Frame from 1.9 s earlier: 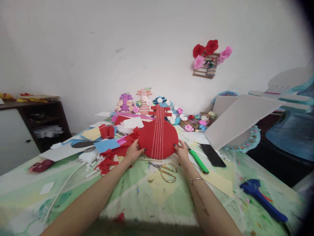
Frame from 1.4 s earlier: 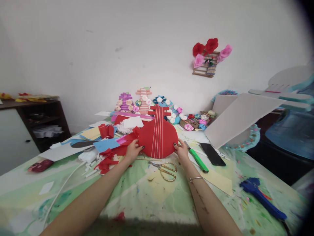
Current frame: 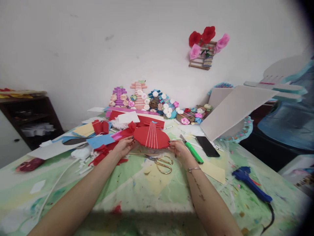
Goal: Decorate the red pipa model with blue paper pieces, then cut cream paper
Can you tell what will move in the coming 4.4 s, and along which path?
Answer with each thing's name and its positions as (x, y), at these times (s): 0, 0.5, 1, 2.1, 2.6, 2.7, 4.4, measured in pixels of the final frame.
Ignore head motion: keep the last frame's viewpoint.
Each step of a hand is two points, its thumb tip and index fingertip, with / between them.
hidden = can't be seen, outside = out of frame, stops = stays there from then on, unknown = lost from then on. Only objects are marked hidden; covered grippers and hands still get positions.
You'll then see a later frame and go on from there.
red pipa model: (152, 136) (152, 135) (159, 136) (156, 135) (163, 131) stops
large red crepe paper scrap: (127, 131) (127, 131) (127, 131) (127, 131) (127, 131) (127, 131) (118, 126)
left hand: (133, 140)/(133, 136) (137, 142)/(137, 138) (142, 149)/(143, 147) (145, 148)/(145, 146) (149, 160)/(148, 157) (147, 159)/(147, 156) (118, 122)/(118, 125)
right hand: (168, 144)/(169, 141) (168, 142)/(169, 138) (171, 142)/(172, 139) (169, 140)/(171, 139) (174, 138)/(179, 137) (174, 139)/(179, 137) (176, 121)/(174, 115)

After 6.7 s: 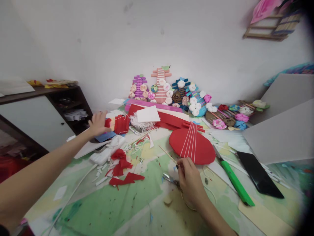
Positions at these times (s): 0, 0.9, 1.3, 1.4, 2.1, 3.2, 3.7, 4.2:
gold-handled scissors: (174, 182) (174, 182) (174, 182) (174, 182) (182, 187) (177, 180) stops
cream crepe paper sheet: (173, 114) (173, 114) (173, 114) (173, 114) (173, 114) (167, 111) (170, 113) (172, 102)
wooden skewer: (168, 155) (170, 159) (169, 160) (170, 159) (177, 176) hidden hidden (177, 176)
bunch of red paper scraps: (122, 169) (122, 169) (119, 153) (120, 154) (122, 162) stops
white rectangular card: (148, 115) (148, 115) (148, 115) (148, 115) (150, 114) hidden (119, 127) hidden
right hand: (180, 167)/(176, 167) (181, 170)/(177, 170) (179, 171)/(175, 171) (181, 169)/(177, 169) (190, 191)/(187, 186) unknown

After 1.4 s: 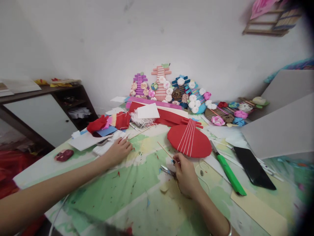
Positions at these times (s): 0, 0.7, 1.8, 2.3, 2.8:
gold-handled scissors: (172, 173) (178, 178) (174, 172) stops
cream crepe paper sheet: (173, 111) (173, 111) (166, 108) (169, 110) (171, 99)
wooden skewer: (166, 151) (173, 167) hidden hidden (173, 167)
bunch of red paper scraps: (120, 148) (123, 155) stops
white rectangular card: (148, 111) (149, 111) hidden (119, 123) hidden
left hand: (127, 150)/(132, 149) (145, 120)/(147, 113) (152, 105)/(152, 105) (166, 109)/(164, 107) (162, 92)/(161, 93)
right hand: (177, 161)/(173, 161) (185, 181)/(183, 177) unknown

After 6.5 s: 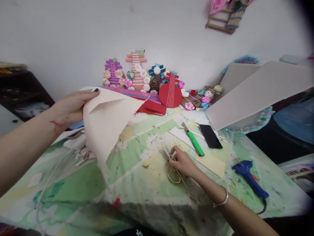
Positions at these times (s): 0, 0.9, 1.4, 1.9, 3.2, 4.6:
gold-handled scissors: (173, 169) (249, 163) (253, 153) (247, 143) (224, 139) (224, 139)
cream crepe paper sheet: hidden (138, 117) (122, 122) (122, 123) (119, 125) (116, 118)
green utility knife: (194, 141) (194, 141) (194, 141) (194, 141) (194, 141) (202, 115)
wooden skewer: (167, 151) (252, 151) (260, 153) (253, 145) hidden hidden
right hand: (171, 161)/(171, 156) (249, 154)/(253, 154) (258, 150)/(257, 153) (241, 139)/(245, 142) (217, 120)/(218, 123) (202, 123)/(202, 123)

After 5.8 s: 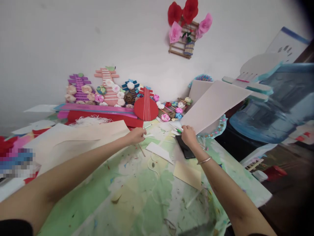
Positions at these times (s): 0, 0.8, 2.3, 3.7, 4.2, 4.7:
green utility knife: (179, 130) (184, 136) stops
wooden skewer: (141, 149) (141, 149) (131, 154) (44, 117) (4, 118) (37, 138)
white cardboard strip: (159, 152) hidden (144, 152) (124, 175) (93, 187) (55, 201)
right hand: (181, 133)/(179, 131) (157, 158)/(150, 150) (151, 160)/(152, 160) (124, 189)/(125, 186) (61, 224)/(66, 219) outside

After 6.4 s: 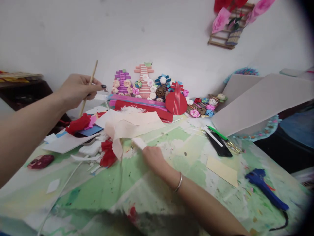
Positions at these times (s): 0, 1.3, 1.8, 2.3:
cream crepe paper sheet: (129, 125) (131, 125) (152, 111) (175, 144)
wooden skewer: (89, 88) (121, 100) hidden hidden
white cardboard strip: (140, 144) (138, 162) stops
left hand: (104, 88)/(102, 88) (129, 103)/(125, 104) (129, 113)/(127, 114) (138, 116)/(140, 113)
right hand: (143, 159)/(141, 161) (152, 114)/(152, 113) (175, 99)/(176, 100) (208, 125)/(207, 125)

